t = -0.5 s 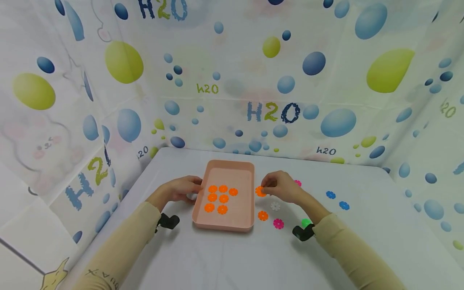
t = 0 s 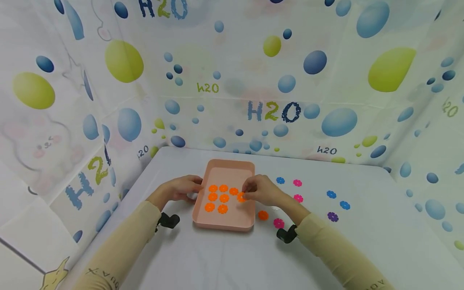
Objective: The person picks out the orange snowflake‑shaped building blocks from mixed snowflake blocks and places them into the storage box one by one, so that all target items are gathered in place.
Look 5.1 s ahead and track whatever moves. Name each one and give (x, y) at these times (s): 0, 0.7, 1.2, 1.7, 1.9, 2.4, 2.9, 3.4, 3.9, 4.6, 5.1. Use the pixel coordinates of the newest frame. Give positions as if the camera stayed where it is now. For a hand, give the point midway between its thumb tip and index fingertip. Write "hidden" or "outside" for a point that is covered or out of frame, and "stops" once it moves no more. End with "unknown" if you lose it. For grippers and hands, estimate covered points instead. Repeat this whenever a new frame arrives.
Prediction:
orange snowflake block: (241, 197) (233, 203) stops
orange snowflake block: (263, 215) (263, 215) (263, 215) (263, 215) (263, 215) (263, 215) (263, 215) (263, 214) (265, 214) (260, 196) (245, 181)
right hand: (237, 195) (228, 200) (228, 201) (234, 196) (245, 193) (262, 203) (260, 213) (257, 215) (260, 214) (257, 195) (241, 180)

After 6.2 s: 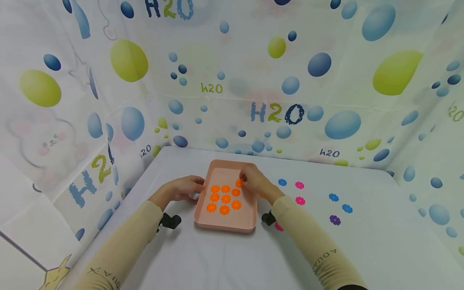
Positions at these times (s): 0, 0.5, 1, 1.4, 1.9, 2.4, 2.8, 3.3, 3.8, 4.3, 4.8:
orange snowflake block: (262, 195) (262, 195) (262, 195) (262, 195) (262, 195) (264, 193) (265, 193) (267, 193) (255, 188) (243, 194) (244, 197)
right hand: (236, 181) (236, 181) (251, 180) (262, 186) (260, 191) (259, 193) (260, 193) (261, 191) (249, 188) (237, 191) (237, 196)

